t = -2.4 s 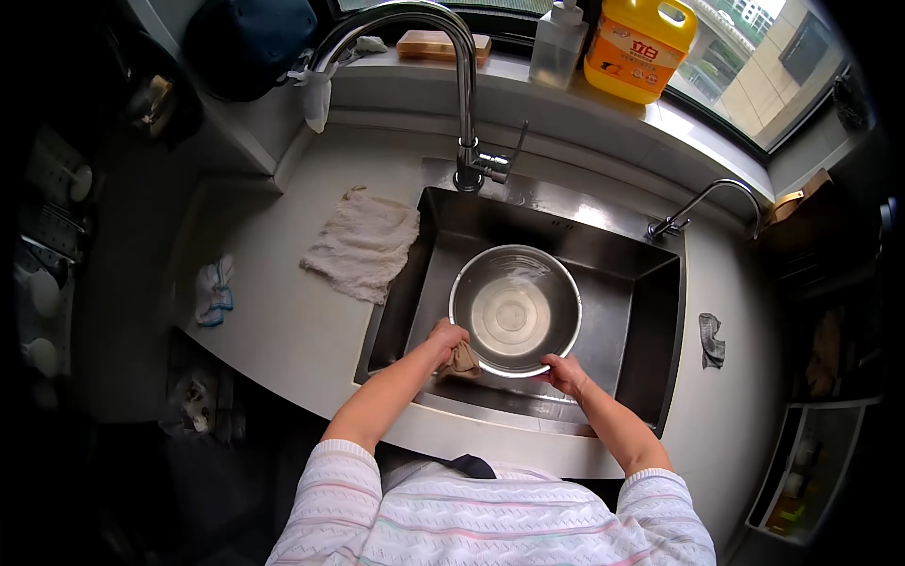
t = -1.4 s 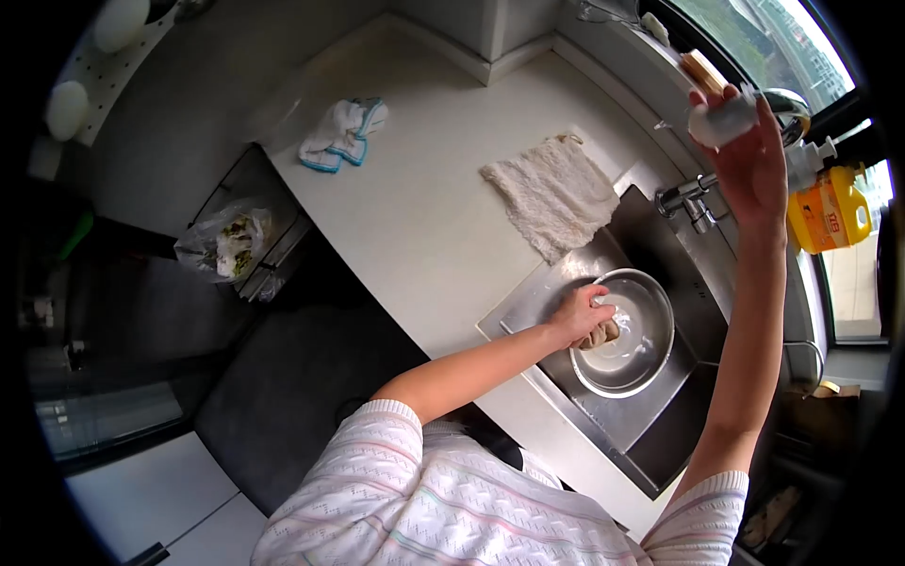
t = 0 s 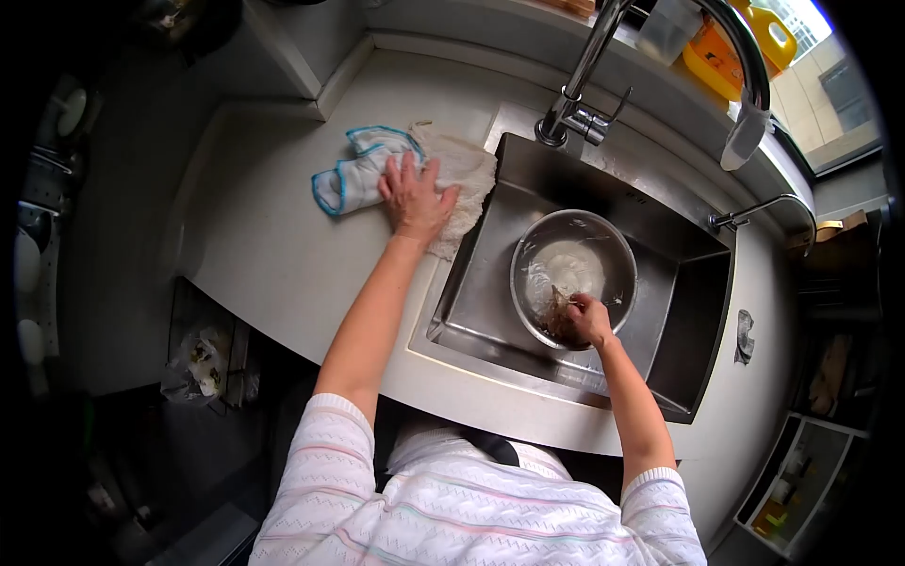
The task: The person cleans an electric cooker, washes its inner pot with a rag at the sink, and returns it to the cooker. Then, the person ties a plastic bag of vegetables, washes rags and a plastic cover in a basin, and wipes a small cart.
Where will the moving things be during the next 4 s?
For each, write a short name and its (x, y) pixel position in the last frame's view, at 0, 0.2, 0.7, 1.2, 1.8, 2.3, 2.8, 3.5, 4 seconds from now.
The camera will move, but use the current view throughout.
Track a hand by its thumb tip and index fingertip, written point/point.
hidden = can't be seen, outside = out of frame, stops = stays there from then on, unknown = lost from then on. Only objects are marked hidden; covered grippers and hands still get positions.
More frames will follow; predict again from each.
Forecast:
off-white dishcloth: (460, 173) (480, 178) (554, 286) (582, 277) (576, 285) (581, 282) hidden hidden hidden
white cloth with blue trim: (361, 170) (411, 193) (401, 272) (258, 209) (426, 270) (429, 286) (532, 306) hidden hidden
left hand: (449, 183)/(431, 161) (488, 211)/(491, 202) (383, 219)/(405, 193) (269, 205)/(263, 190) (426, 275)/(428, 251) (441, 299)/(445, 279) (499, 312)/(496, 282) (177, 402)/(174, 384) (169, 401)/(167, 399)
right hand: (569, 308)/(572, 299) (565, 280)/(563, 267) (598, 248)/(576, 240) (588, 276)/(587, 274) (593, 306)/(596, 291) (584, 314)/(585, 305) (606, 302)/(604, 294) (233, 370)/(222, 362) (212, 352)/(205, 343)

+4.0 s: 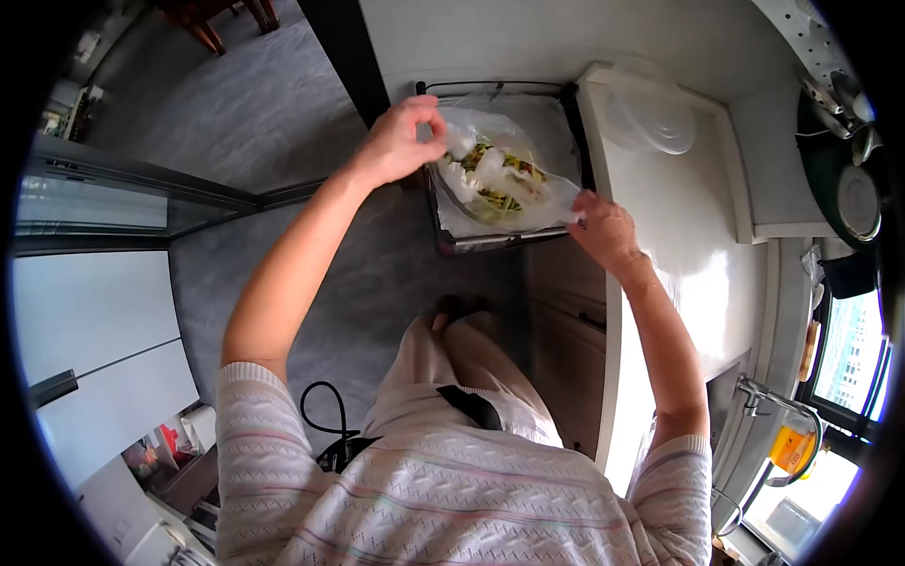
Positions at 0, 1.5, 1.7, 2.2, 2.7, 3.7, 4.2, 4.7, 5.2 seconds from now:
plastic bag of vegetable scraps: (498, 175) (518, 178) (507, 192) (510, 196) (514, 185) (511, 197) (519, 203) (516, 198) (501, 192)
left hand: (439, 146)/(436, 139) (501, 97)/(500, 94) (508, 111)/(506, 110) (544, 139)/(538, 127) (534, 145)/(535, 153) (544, 156)/(544, 158) (532, 156)/(540, 151) (530, 152)/(536, 148) (450, 190)/(443, 189)
right hand: (574, 222)/(578, 206) (595, 152)/(578, 138) (568, 182)/(555, 172) (547, 161)/(534, 143) (579, 146)/(566, 138) (545, 178)/(539, 177) (542, 160)/(526, 157) (557, 153)/(553, 146) (568, 148)/(561, 156)

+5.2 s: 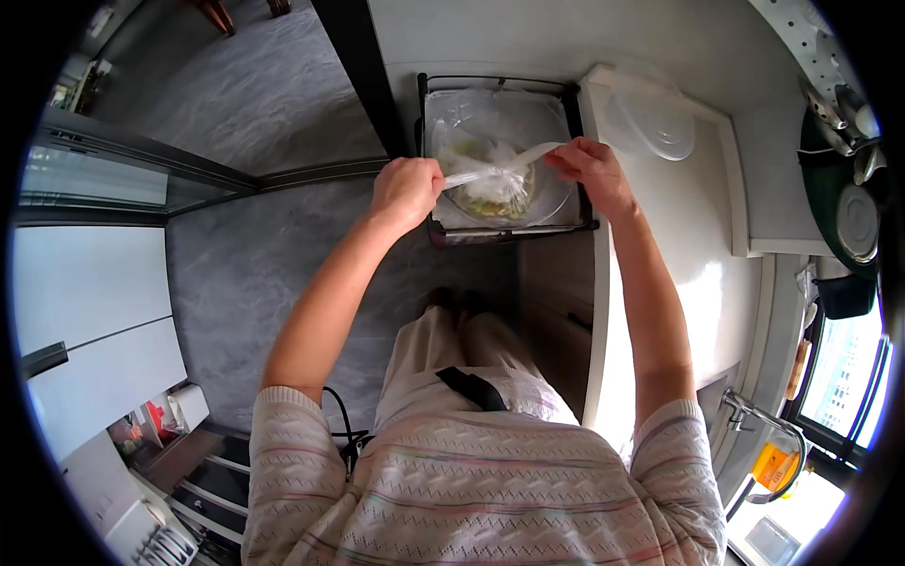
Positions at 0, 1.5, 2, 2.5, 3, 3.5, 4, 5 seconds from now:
plastic bag of vegetable scraps: (493, 185) (549, 185) (523, 167) (483, 155) (395, 209) (364, 236) (268, 320) (167, 425)
large clear plastic cover: (506, 164) (506, 164) (506, 164) (506, 164) (511, 148) (508, 149) (465, 172) hidden
left hand: (442, 180)/(435, 178) (563, 135)/(567, 133) (543, 117)/(536, 128) (473, 87)/(476, 106) (323, 153)/(349, 157) (277, 214)/(305, 214) (247, 310)/(265, 306) (160, 423)/(154, 423)
right hand: (563, 145)/(555, 154) (562, 104)/(570, 118) (532, 55)/(536, 83) (569, 133)/(585, 135) (565, 180)/(555, 178) (566, 183)/(557, 177) (509, 205)/(505, 198) (161, 416)/(162, 416)

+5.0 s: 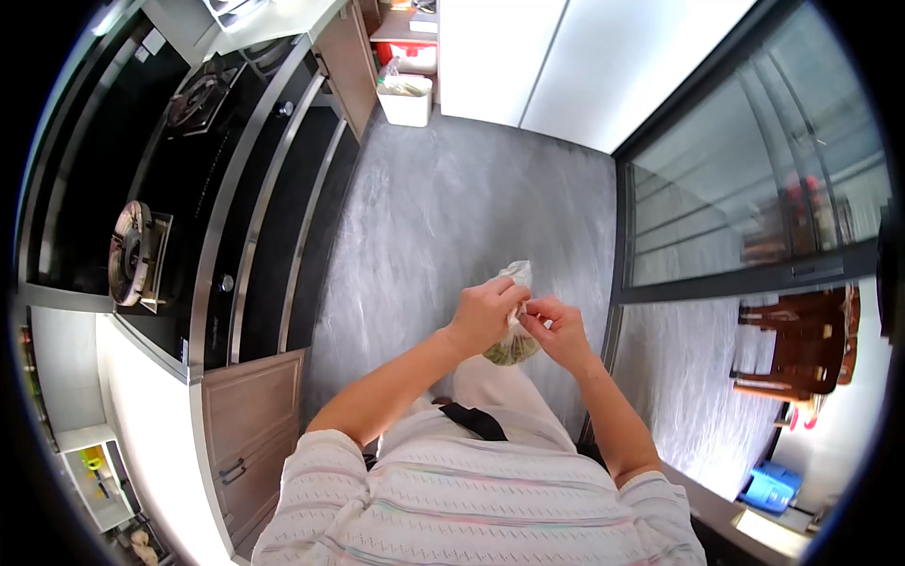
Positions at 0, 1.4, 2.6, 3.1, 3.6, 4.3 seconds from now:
plastic bag of vegetable scraps: (511, 328) (389, 13) (387, 61) (381, 53) (389, 61) (388, 54)
bottle with green cap: hidden (378, 20) hidden hidden hidden (389, 80)
left hand: (516, 306)/(523, 298) (417, 43)/(415, 43) (391, 114)/(390, 111) (394, 115)/(394, 113) (392, 112)/(392, 108) (405, 81)/(407, 78)
right hand: (526, 316)/(524, 313) (425, 65)/(425, 63) (396, 74)/(398, 76) (390, 70)/(390, 72) (405, 80)/(405, 78) (417, 82)/(418, 84)

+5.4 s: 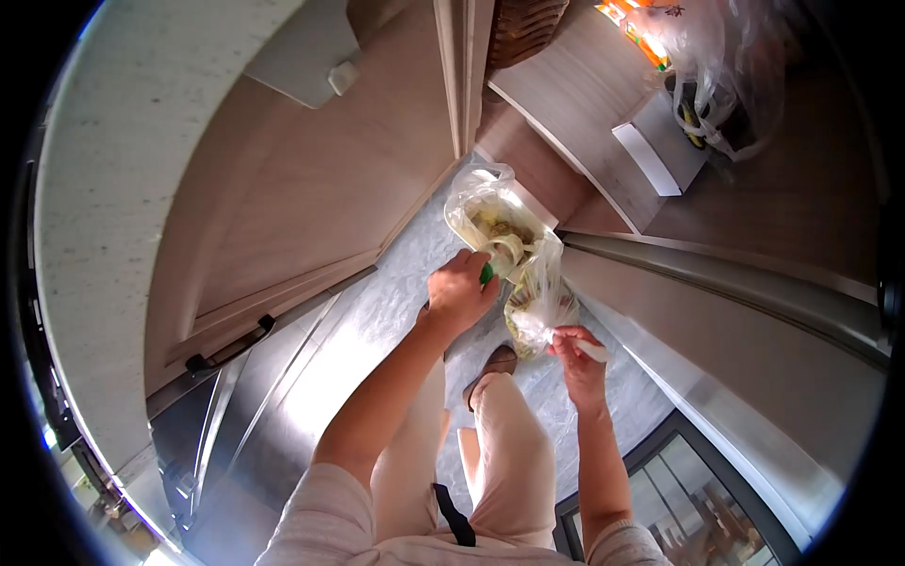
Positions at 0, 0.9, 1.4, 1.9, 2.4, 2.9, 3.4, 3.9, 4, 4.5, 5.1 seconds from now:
plastic bag of vegetable scraps: (540, 308) (484, 214) (492, 222) (511, 230) hidden hidden hidden hidden hidden hidden hidden
bottle with green cap: (495, 263) (431, 293) (447, 303) (498, 235) (512, 237) (491, 228) (491, 228) (491, 228) hidden hidden hidden
left hand: (494, 276)/(487, 259) (424, 320)/(410, 304) (438, 329)/(428, 311) (490, 247)/(480, 229) (519, 212)/(508, 200) (480, 220)/(464, 179) (342, 468)/(339, 453) (372, 562)/(370, 555) outside outside outside
right hand: (557, 335)/(556, 331) (497, 220)/(505, 220) (521, 241)/(526, 224) (519, 441)/(515, 429) (522, 442)/(520, 434) (524, 439)/(521, 433) (536, 446)/(529, 442) (420, 529)/(418, 521) (379, 544)/(381, 535) outside/(279, 564) outside

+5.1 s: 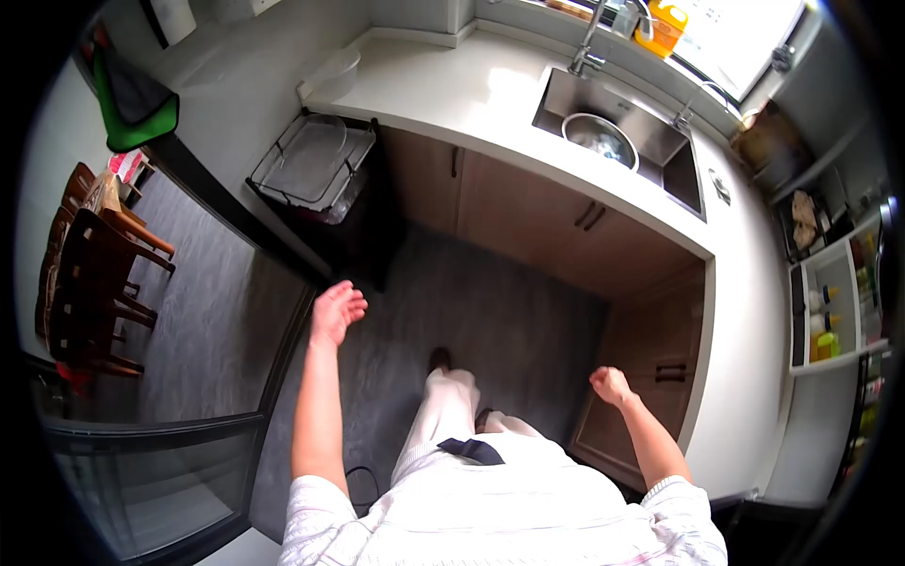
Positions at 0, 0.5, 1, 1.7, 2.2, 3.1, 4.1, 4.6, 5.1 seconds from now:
small brown rag: hidden hidden hidden (594, 133) (594, 133) (594, 133) (611, 99) (577, 68) (588, 80)
white cloth with blue trim: hidden (602, 155) (602, 155) (602, 155) (612, 143) (628, 67) (628, 67) (628, 67) hidden
large clear plastic cover: (312, 157) (312, 157) (343, 107) (591, 106) (589, 104) (582, 100) (582, 82) (582, 93) (589, 93)
left hand: (351, 287)/(353, 282) (313, 168)/(320, 178) (354, 141)/(338, 141) (568, 105)/(550, 95) (568, 99)/(555, 82) (564, 96)/(548, 82) (566, 82)/(552, 64) (562, 82)/(549, 79) (575, 85)/(563, 80)
right hand: (596, 384)/(593, 383) (580, 288)/(575, 289) (624, 148)/(621, 149) (605, 170)/(602, 167) (615, 146)/(614, 144) (605, 112)/(599, 114) (609, 109)/(603, 114) (563, 98)/(556, 100) (575, 97)/(574, 99)

